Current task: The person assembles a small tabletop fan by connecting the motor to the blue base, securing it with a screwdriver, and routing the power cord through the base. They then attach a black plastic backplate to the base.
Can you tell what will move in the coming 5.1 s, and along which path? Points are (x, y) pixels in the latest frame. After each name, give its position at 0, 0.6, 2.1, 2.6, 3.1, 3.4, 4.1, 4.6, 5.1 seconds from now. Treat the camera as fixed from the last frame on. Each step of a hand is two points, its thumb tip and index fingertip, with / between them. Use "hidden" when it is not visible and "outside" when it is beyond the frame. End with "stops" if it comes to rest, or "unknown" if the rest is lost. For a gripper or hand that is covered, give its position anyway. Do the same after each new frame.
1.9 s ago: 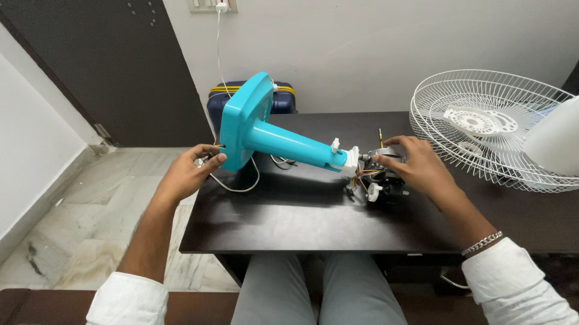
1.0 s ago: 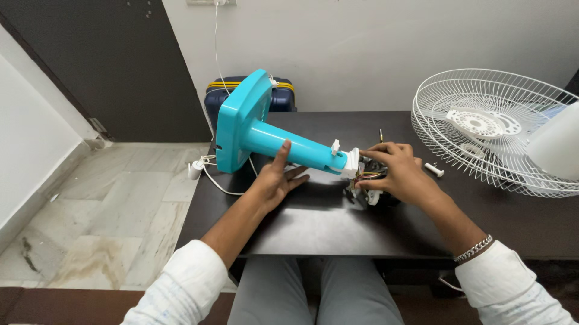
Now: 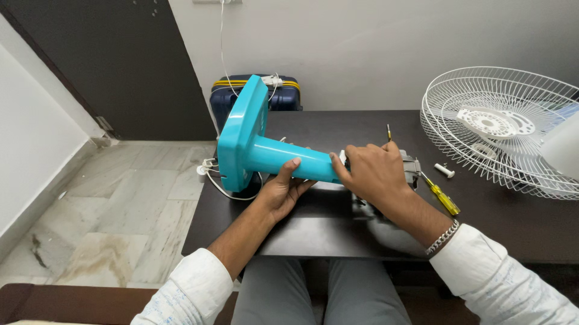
right hand: (334, 158)/(353, 166) (336, 159)/(355, 162) (334, 172)/(340, 156) (326, 152)/(351, 160) (332, 150)/(347, 157) (330, 163)/(342, 155) (326, 170)/(332, 144) (349, 160)/(326, 162) (341, 170)/(332, 160)

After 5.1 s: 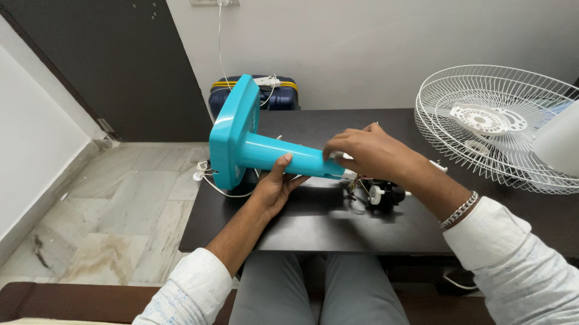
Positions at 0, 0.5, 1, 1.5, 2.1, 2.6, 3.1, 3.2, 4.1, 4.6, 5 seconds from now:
metal fan motor: (385, 192) (385, 192) (385, 192) (385, 192) (385, 192) (385, 192) (385, 192) (385, 192) (383, 166) (375, 151) (376, 150)
white tilt-lock knob: (334, 155) (333, 153) (337, 153) (339, 159) (355, 173) (353, 172) (340, 174) (340, 171) (337, 147) stops
left hand: (291, 155)/(296, 152) (290, 154)/(293, 151) (291, 155)/(294, 152) (289, 154)/(295, 150) (287, 155)/(284, 148) (287, 156)/(285, 151) (287, 155)/(288, 152) (287, 156)/(287, 152) (290, 155)/(291, 155) (296, 153)/(298, 156) (293, 150)/(289, 146)
right hand: (335, 166)/(327, 157) (325, 166)/(330, 158) (342, 150)/(331, 143) (334, 162)/(322, 144) (327, 165)/(332, 157) (339, 151)/(326, 148) (337, 157)/(326, 138) (336, 157)/(328, 139) (378, 174)/(387, 140) (377, 154)/(372, 126) (371, 159)/(384, 127)

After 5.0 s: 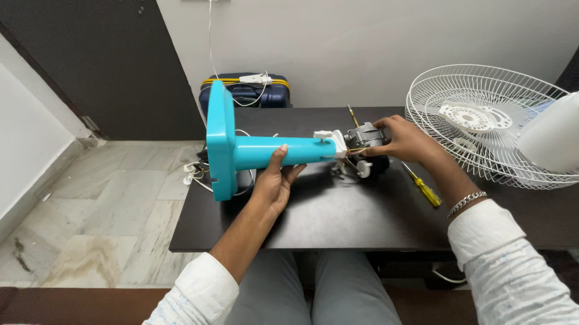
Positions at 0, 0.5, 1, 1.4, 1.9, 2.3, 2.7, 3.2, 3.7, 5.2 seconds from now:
blue fan base with stem: (244, 151) (245, 150) (245, 150) (245, 142) (245, 142) (243, 132) (254, 147) (278, 172) (307, 177) (345, 192)
metal fan motor: (366, 147) (367, 167) (367, 166) (367, 159) (362, 146) (352, 121) (350, 117) (352, 118) (351, 108) (351, 108)
left hand: (285, 148)/(280, 144) (287, 144)/(280, 141) (288, 143)/(284, 142) (310, 188)/(310, 185) (210, 128)/(175, 88) (214, 129)/(189, 97) (210, 139)/(206, 120) (224, 174)/(220, 153) (254, 192)/(244, 168) (272, 138)/(260, 120)
right hand: (362, 156)/(375, 125) (357, 169)/(388, 153) (350, 189)/(379, 137) (353, 181)/(375, 130) (354, 166)/(375, 121) (353, 142)/(364, 97) (360, 137)/(361, 95) (364, 134)/(374, 103) (363, 203)/(382, 155) (394, 180)/(396, 164)

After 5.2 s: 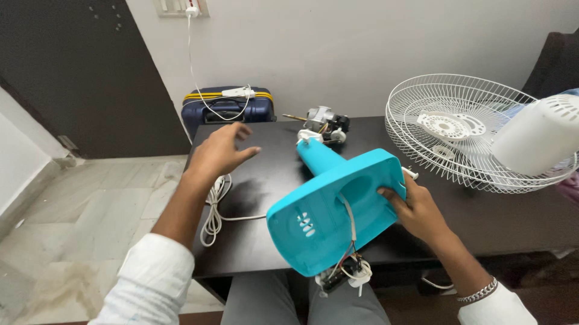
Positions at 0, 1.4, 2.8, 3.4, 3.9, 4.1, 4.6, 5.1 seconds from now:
blue fan base with stem: (335, 203) (339, 224) (315, 228) (309, 212) (302, 207) (293, 206) (280, 196) (286, 202)
metal fan motor: (327, 123) (295, 121) (289, 132) (296, 122) stops
white tilt-lock knob: (304, 136) (304, 136) (304, 136) (304, 136) (304, 136) (304, 136) (272, 120) (264, 120)
left hand: (258, 153)/(245, 133) (297, 136)/(283, 113) (281, 141)/(284, 110) (290, 120)/(283, 105) (274, 126)/(263, 122) (277, 126)/(272, 123) (265, 127)/(255, 115) (272, 138)/(269, 120)
right hand: (383, 192)/(384, 175) (386, 200)/(384, 190) (361, 199)/(357, 184) (358, 185)/(359, 175) (352, 183)/(353, 175) (344, 185)/(348, 175) (331, 184)/(333, 172) (357, 136)/(353, 134)

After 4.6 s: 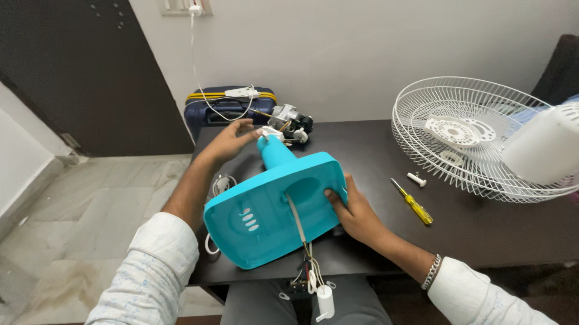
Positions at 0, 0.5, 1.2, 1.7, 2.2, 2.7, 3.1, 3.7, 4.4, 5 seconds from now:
blue fan base with stem: (277, 203) (283, 208) (293, 208) (292, 199) (305, 196) (299, 200) (302, 199) (299, 198) (291, 199) (297, 194)
metal fan motor: (291, 123) (291, 123) (292, 120) (313, 118) (321, 115) stops
white tilt-lock knob: (262, 133) (256, 133) (252, 122) (278, 119) (287, 119) (288, 122) (290, 122) (290, 124) stops
left hand: (261, 132)/(251, 119) (269, 143)/(265, 125) (276, 135)/(266, 135) (286, 129)/(282, 131) (290, 128)/(292, 125) (294, 130)/(292, 127) (294, 130)/(289, 124) (297, 132)/(301, 119) (298, 134)/(290, 120) (221, 170)/(240, 152)
right hand: (328, 192)/(330, 179) (354, 142)/(351, 139) (295, 138)/(307, 114) (313, 135)/(330, 114) (320, 132)/(335, 111) (317, 135)/(333, 114) (314, 136)/(336, 113) (322, 134)/(333, 114) (323, 134)/(333, 115) (320, 136)/(339, 110)

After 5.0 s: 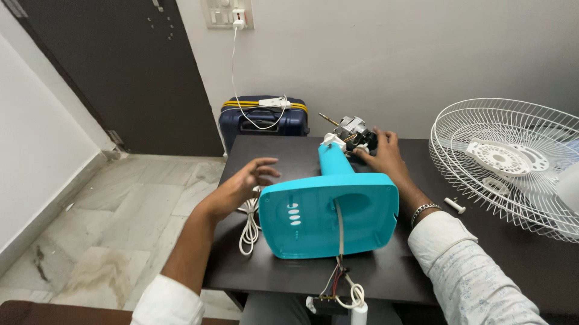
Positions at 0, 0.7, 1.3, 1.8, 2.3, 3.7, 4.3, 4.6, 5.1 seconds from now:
blue fan base with stem: (328, 209) (324, 199) (326, 202) (325, 204) (321, 203) stops
metal fan motor: (357, 135) (351, 148) stops
wired switch block and white capacitor: (344, 303) (344, 303) (344, 303) (344, 303) (332, 300) (311, 270) (313, 281) (309, 277) (323, 273)
left hand: (258, 179)/(275, 162) (270, 199)/(276, 194) (256, 205)/(273, 193) (254, 206)/(273, 194) (251, 208)/(266, 192) (294, 229)/(281, 207) (286, 229)/(283, 209) (281, 224)/(271, 211) (311, 283)/(292, 256)
right hand: (354, 152)/(376, 128) (416, 166)/(376, 174) (396, 204)/(380, 195) (376, 244)/(386, 227) (337, 310)/(341, 273) (318, 268)/(317, 241) (308, 301)/(311, 246) (314, 284)/(310, 247) (334, 275)/(334, 221)

